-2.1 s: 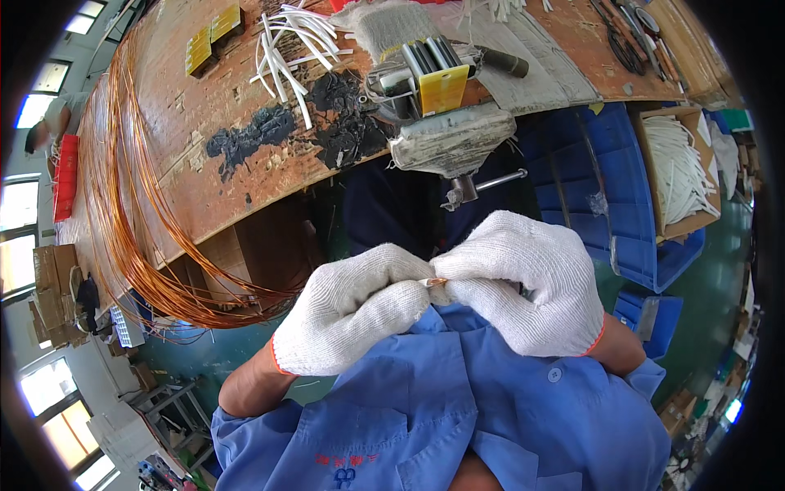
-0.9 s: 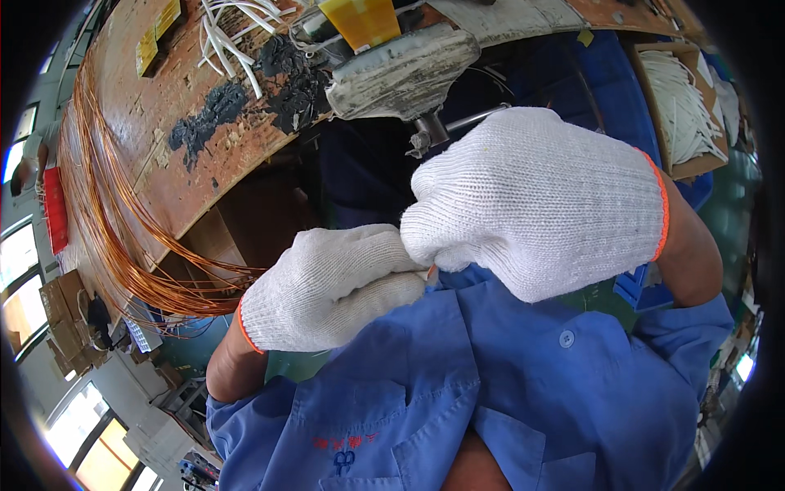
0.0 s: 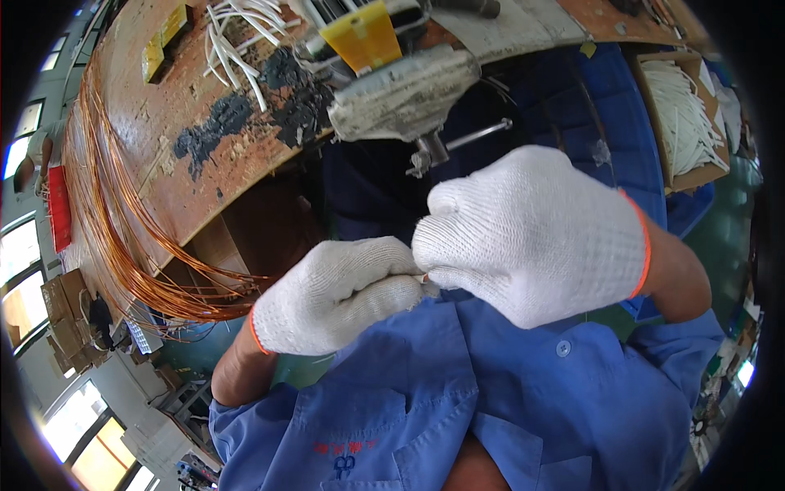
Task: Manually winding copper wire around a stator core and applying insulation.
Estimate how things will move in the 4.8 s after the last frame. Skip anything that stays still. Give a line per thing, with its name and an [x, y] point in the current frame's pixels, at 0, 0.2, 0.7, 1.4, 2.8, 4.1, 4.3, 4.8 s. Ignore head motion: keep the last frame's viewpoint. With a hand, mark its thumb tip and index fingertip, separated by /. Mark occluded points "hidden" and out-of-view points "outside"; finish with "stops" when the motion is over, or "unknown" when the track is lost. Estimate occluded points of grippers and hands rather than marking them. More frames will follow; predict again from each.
copper wire strands: [426, 279] [418, 253] [415, 263] [420, 257] [268, 215] [363, 63] [363, 61] [426, 59]
white insulation sleeve: [418, 279] [410, 252] [410, 253] [409, 254] [298, 223] [339, 296] [358, 267] [409, 188]
left hand: [416, 291]/[422, 280] [409, 269]/[411, 257] [410, 278]/[414, 257] [408, 266]/[405, 242] [429, 260]/[416, 251] [353, 111]/[348, 83] [383, 105]/[361, 80] [369, 117]/[354, 82]
right hand: [450, 275]/[452, 264] [441, 263]/[439, 238] [430, 262]/[387, 209] [432, 272]/[430, 250] [489, 255]/[479, 239] [442, 36]/[419, 27] [436, 51]/[409, 28] [452, 49]/[438, 40]

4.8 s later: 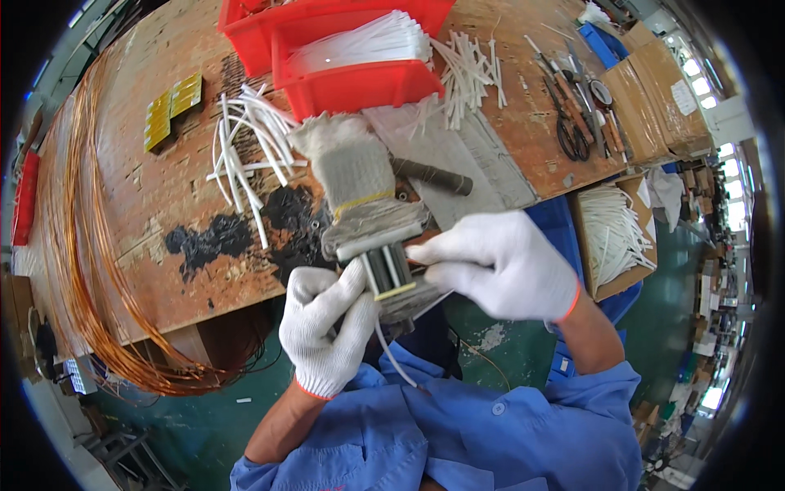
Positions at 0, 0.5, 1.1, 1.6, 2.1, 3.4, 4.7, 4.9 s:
copper wire strands: [416, 265] [436, 259] [439, 251] [440, 245] [412, 279] [383, 266] [387, 267] [426, 291]
white insulation sleeve: [390, 355] [390, 356] [394, 348] [395, 354] [382, 282] [401, 351] [400, 362] [407, 366]
white zip tie: hidden hidden [394, 320] [393, 347] hidden hidden [405, 370] [405, 370]
left hand: [365, 293]/[362, 270] [370, 301]/[368, 272] [397, 298]/[370, 254] [393, 278]/[368, 245] [400, 276]/[376, 247] [394, 278]/[360, 239] [419, 278]/[376, 241] [439, 285]/[392, 237]
right hand: [437, 265]/[428, 252] [428, 125]/[411, 113] [418, 269]/[411, 255] [422, 267]/[438, 199] [404, 350]/[405, 335] [402, 229]/[431, 235] [434, 250]/[459, 262] [439, 366]/[439, 347]

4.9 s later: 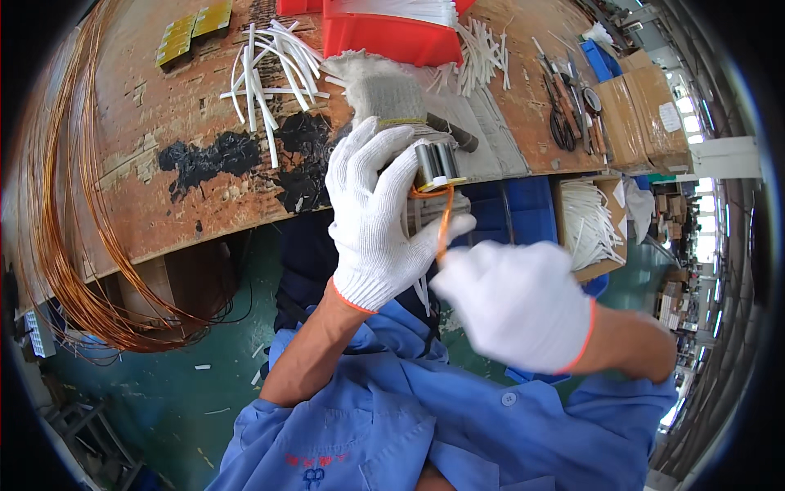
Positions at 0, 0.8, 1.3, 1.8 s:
copper wire strands: [444, 206] [441, 205] [439, 204] [404, 185]
white insulation sleeve: [418, 288] [414, 246] [411, 219] [405, 286]
left hand: [449, 211]/[419, 150] [435, 212]/[403, 172] [456, 207]/[420, 144] [441, 199]/[415, 160]
right hand: [456, 283]/[455, 264] [375, 229]/[369, 198] [450, 296]/[455, 277] [421, 132]/[441, 149]

